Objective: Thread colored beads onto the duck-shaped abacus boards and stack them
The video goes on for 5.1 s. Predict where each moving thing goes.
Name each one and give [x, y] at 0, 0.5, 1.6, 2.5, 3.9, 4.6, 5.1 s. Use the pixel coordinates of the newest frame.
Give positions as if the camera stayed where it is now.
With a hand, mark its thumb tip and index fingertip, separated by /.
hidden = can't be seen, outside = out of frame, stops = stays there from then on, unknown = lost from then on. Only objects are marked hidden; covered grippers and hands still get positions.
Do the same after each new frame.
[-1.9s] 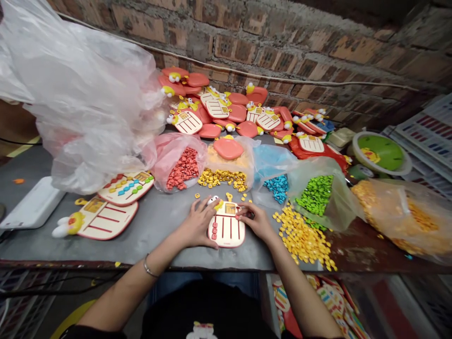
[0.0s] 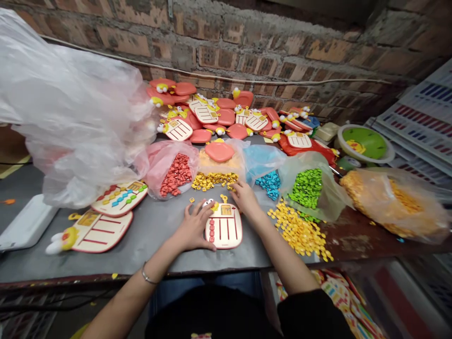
left hand: [218, 250]/[217, 214] [216, 214]/[217, 202] [216, 213]/[211, 207] [214, 213]/[207, 205] stops
right hand: [230, 191]/[226, 189] [234, 202]/[231, 205] [217, 189]/[217, 189] [231, 206]/[231, 210] [218, 187]/[214, 188] [229, 208]/[228, 210] [222, 217]/[222, 204]

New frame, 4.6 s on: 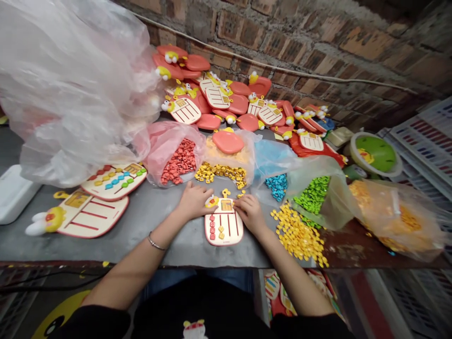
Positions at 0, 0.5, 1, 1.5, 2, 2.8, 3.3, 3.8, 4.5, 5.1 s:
yellow bead: hidden [226, 214] [222, 224] stops
yellow bead: hidden hidden hidden hidden [234, 214] [222, 218] stops
blue bead: hidden hidden hidden hidden hidden hidden [237, 203] [235, 213] [232, 217] [226, 216]
right hand: [234, 205]/[232, 207] [226, 214]/[227, 200] [240, 204]/[235, 203] [236, 205]/[233, 207] [234, 214]/[231, 217] [275, 193]/[271, 193] [240, 206]/[236, 207] [236, 212]/[234, 205] [233, 217]/[231, 214] [223, 215]/[224, 215]

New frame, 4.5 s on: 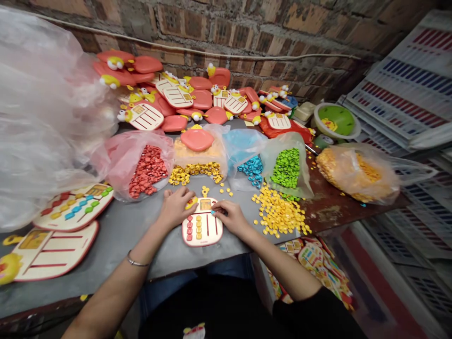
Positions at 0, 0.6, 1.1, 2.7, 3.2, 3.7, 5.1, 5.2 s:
blue bead: [213, 213] [207, 213] [208, 220] [209, 226] stops
right hand: [213, 212]/[211, 210] [204, 213]/[205, 212] [206, 230]/[207, 217] [224, 138]/[226, 136] [238, 161]/[234, 160] [247, 161]/[244, 161] [207, 208]/[205, 210] [207, 208]/[204, 211]

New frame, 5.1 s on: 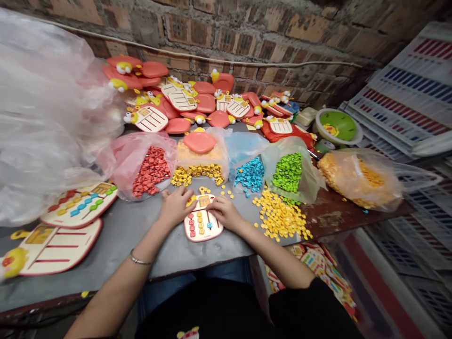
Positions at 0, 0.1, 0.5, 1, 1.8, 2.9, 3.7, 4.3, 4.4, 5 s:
blue bead: hidden hidden [205, 209] [203, 213] [209, 222] [209, 226] stops
blue bead: hidden hidden hidden hidden hidden hidden hidden hidden [222, 195] [210, 204]
right hand: [207, 209]/[205, 211] [207, 209]/[204, 212] [205, 209]/[202, 208] [204, 215]/[202, 216] [203, 248]/[201, 221] [213, 200]/[211, 202] [206, 215]/[205, 219] [239, 197]/[233, 195] [227, 200]/[220, 198] [214, 205]/[208, 210]

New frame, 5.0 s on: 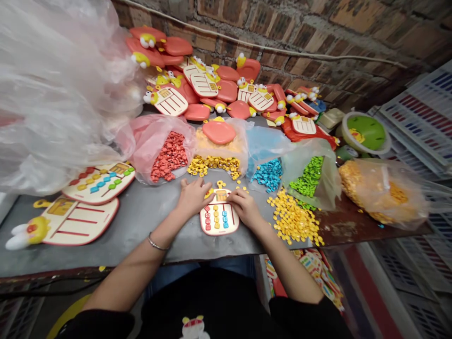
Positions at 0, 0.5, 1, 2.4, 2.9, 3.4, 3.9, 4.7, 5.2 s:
blue bead: [227, 199] [230, 200] [228, 207] [229, 212] stops
green bead: hidden hidden hidden hidden hidden hidden hidden [239, 199] [252, 221]
left hand: [213, 194]/[209, 190] [213, 194]/[209, 189] [214, 194]/[210, 191] [207, 229]/[211, 212] [213, 231]/[215, 215] stops
right hand: [231, 200]/[225, 204] [232, 201]/[227, 203] [226, 206]/[220, 203] [316, 209]/[314, 202] [325, 208]/[319, 206] [323, 212]/[316, 209] [320, 211]/[314, 208] [230, 194]/[226, 196] [320, 218]/[313, 215]

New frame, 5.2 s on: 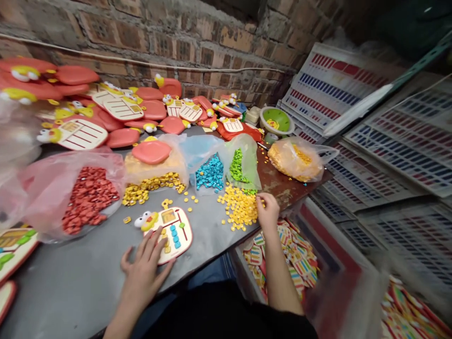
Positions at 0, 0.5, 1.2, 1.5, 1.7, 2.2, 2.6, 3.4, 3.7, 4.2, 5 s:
green bead: hidden hidden [201, 204] [174, 213] [177, 230] [184, 237] stops
green bead: hidden hidden hidden hidden hidden hidden [214, 202] [186, 216] stops
right hand: [255, 199]/[251, 198] [262, 196]/[258, 196] [209, 205]/[206, 205] [176, 216]/[175, 220] [181, 228]/[179, 231] [255, 194]/[250, 193] [216, 203]/[215, 202] [247, 195]/[244, 196] [254, 193]/[250, 192] [194, 215]/[183, 215] [190, 218]/[180, 222]

